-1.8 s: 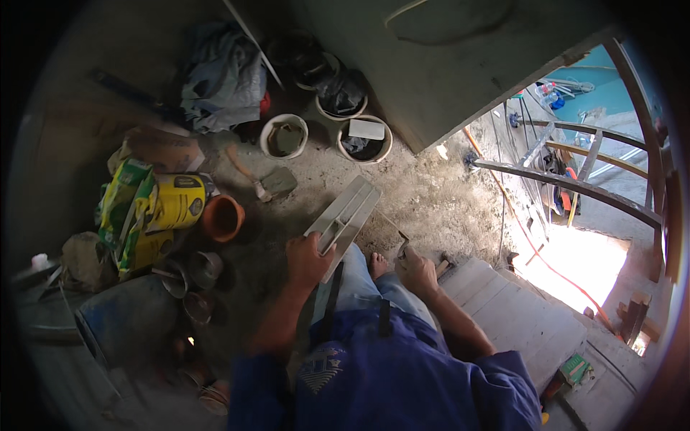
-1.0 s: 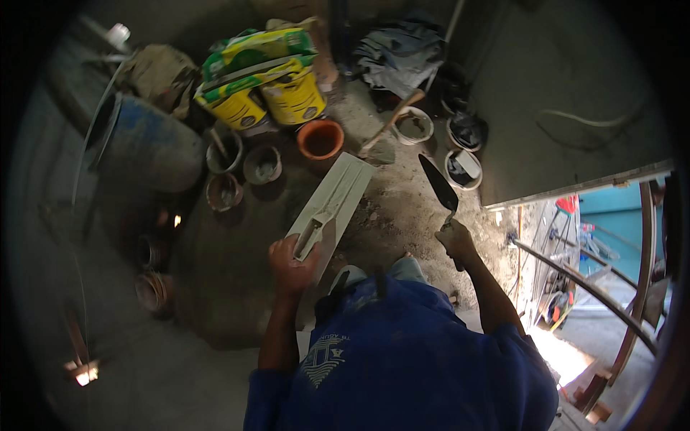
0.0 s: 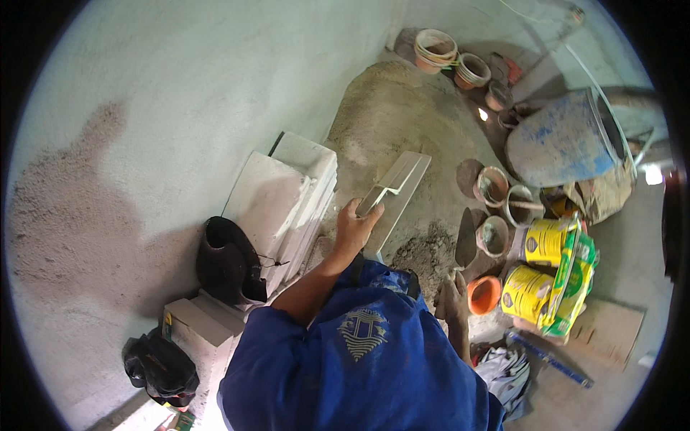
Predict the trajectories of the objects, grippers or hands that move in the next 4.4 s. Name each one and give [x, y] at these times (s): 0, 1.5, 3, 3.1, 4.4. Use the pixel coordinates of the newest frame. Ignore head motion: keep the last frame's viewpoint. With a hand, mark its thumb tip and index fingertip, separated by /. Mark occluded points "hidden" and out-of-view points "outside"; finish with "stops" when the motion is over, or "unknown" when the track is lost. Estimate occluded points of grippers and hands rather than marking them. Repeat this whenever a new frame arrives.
gray plastering float: [391, 196] [307, 192] [299, 193] [301, 194] [286, 196]
pointed trowel with wooden handle: [465, 248] [303, 173] [321, 142] [323, 141] [339, 167]
left hand: [380, 207]/[371, 206] [335, 183]/[321, 196] [316, 210]/[300, 206] [308, 213]/[294, 207] [278, 201]/[242, 194]
right hand: [445, 278]/[446, 277] [342, 171]/[315, 163] [359, 129]/[333, 124] [361, 129]/[334, 125] [382, 156]/[355, 151]

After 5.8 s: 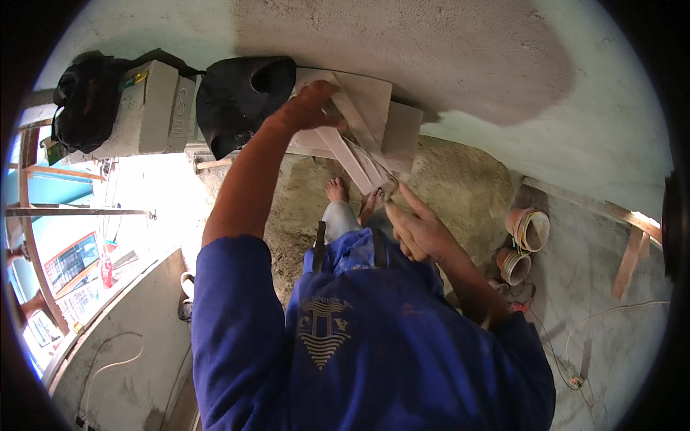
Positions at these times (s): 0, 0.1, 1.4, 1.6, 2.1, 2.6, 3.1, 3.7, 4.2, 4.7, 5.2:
gray plastering float: [347, 135] [347, 133] [338, 136] [337, 136] [335, 136] [334, 133] [326, 143] stops
pointed trowel with wooden handle: [383, 175] [380, 175] [402, 203] [400, 204] [395, 187] [388, 174] [378, 168] [383, 157] [380, 135] [378, 167] [377, 183]
left hand: [338, 129]/[336, 89] [334, 128]/[335, 89] [321, 102]/[318, 72] [331, 106]/[309, 83] [326, 105]/[312, 84] [324, 104]/[309, 83] [331, 120]/[326, 92] [332, 121]/[328, 90] [331, 120]/[325, 90] stops
right hand: [401, 211]/[404, 191] [396, 209]/[400, 190] [426, 253]/[426, 222] [427, 250]/[424, 219] [417, 228]/[414, 197] [409, 218]/[408, 187] [411, 204]/[405, 175] [413, 177]/[402, 158] [405, 164]/[395, 154] [402, 196]/[391, 179] [409, 215]/[398, 200]

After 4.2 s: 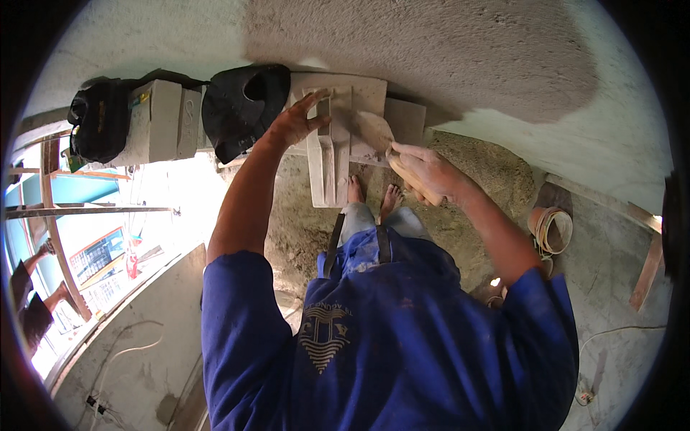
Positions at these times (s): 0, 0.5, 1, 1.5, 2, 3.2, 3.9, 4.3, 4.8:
gray plastering float: [329, 145] [331, 143] [330, 145] [340, 142] [340, 141] [341, 142] [355, 135] stops
pointed trowel with wooden handle: [375, 135] [374, 167] [373, 183] [369, 184] [370, 181] [384, 169] [396, 170] [385, 171] [394, 167]
left hand: [330, 120]/[325, 91] [332, 120]/[326, 92] [332, 118]/[322, 94] [330, 116]/[313, 98] [328, 115]/[312, 98] [331, 112]/[312, 95] [332, 111]/[313, 95] [333, 112]/[324, 97] [333, 119]/[322, 106]
right hand: [400, 164]/[393, 153] [398, 196]/[389, 178] [403, 216]/[396, 200] [384, 224]/[384, 205] [389, 219]/[387, 201] [387, 231]/[390, 202] [400, 234]/[411, 202] [393, 230]/[397, 201] [395, 231]/[398, 200]

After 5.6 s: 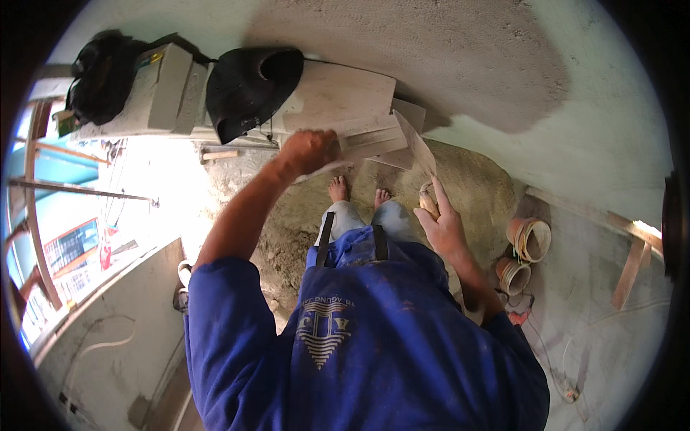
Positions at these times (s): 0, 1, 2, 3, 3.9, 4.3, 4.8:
gray plastering float: [350, 145] [348, 290] [353, 293] [344, 286] [334, 287] [338, 282] [346, 282]
pointed trowel with wooden handle: [420, 153] [382, 253] [367, 265] [379, 288] [377, 285] [374, 281] [388, 280]
left hand: [337, 157]/[328, 147] [363, 295]/[349, 288] [341, 303]/[344, 295] [332, 298]/[337, 291] [328, 305]/[330, 290] [327, 297]/[326, 285] [355, 302]/[340, 288]
right hand: [419, 210]/[436, 178] [425, 260]/[408, 241] [411, 269]/[408, 254] [415, 286]/[413, 274] [419, 298]/[412, 285] [418, 300]/[412, 289] [384, 298]/[382, 279]

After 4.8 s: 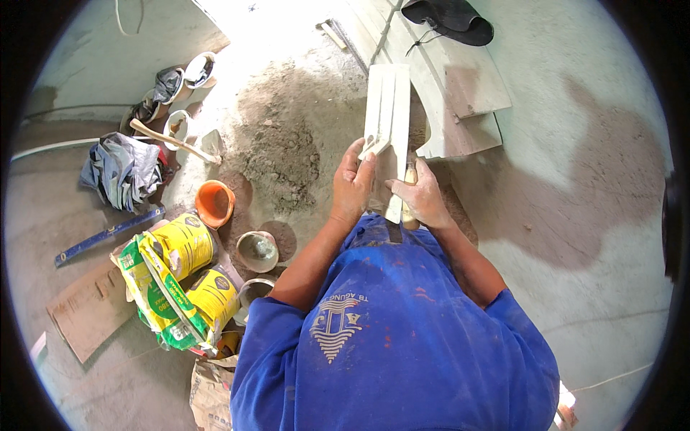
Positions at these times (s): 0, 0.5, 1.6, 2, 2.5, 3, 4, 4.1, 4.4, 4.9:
gray plastering float: [384, 135] [361, 158] [314, 133] [301, 112] [297, 112] [300, 111] [309, 121] [310, 124] [328, 135] [349, 137]
pointed trowel with wooden handle: [411, 172] [399, 165] [414, 182] [390, 162] [388, 148] [391, 150] [396, 163] [399, 165] [426, 140] [415, 91]
left hand: [370, 155]/[362, 141] [338, 126]/[356, 121] [263, 119]/[281, 102] [255, 112]/[263, 105] [250, 109]/[258, 108] [253, 106]/[259, 103] [263, 110]/[270, 105] [261, 111]/[270, 107] [280, 118]/[291, 110] [297, 114]/[310, 105]
right hand: [391, 183]/[403, 171] [393, 194]/[394, 178] [446, 257]/[444, 218] [421, 237]/[419, 204] [419, 223]/[410, 204] [417, 225]/[417, 213] [424, 237]/[420, 220] [428, 240]/[421, 220] [445, 221]/[431, 186] [393, 175]/[398, 154]

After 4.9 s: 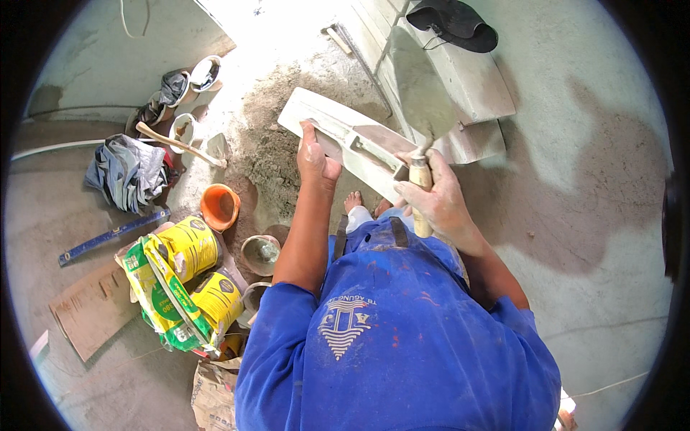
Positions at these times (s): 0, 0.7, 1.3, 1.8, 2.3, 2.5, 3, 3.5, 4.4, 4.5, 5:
gray plastering float: [356, 145] [383, 160] [447, 88] [483, 93] [485, 94] [486, 94] [484, 95] [479, 104] [422, 97] [428, 93] [417, 96]
pointed trowel with wooden handle: [422, 102] [431, 99] [508, 147] [505, 149] [511, 147] [509, 130] [510, 135] [532, 149] [486, 111] [488, 127] [502, 152]
left hand: [304, 121]/[317, 112] [327, 150]/[332, 144] [426, 100]/[429, 106] [468, 104]/[476, 112] [476, 104]/[478, 110] [477, 102]/[478, 110] [478, 103]/[476, 111] [463, 137]/[455, 100] [422, 126]/[413, 121] [427, 122]/[420, 117] [418, 119]/[411, 117]
right hand: [398, 184]/[404, 163] [448, 175]/[449, 149] [507, 185]/[515, 156] [515, 196]/[516, 160] [520, 190]/[516, 155] [514, 173]/[514, 140] [515, 170]/[512, 134] [523, 168]/[525, 160] [488, 129]/[481, 140] [490, 145]/[483, 154] [494, 181]/[500, 173]

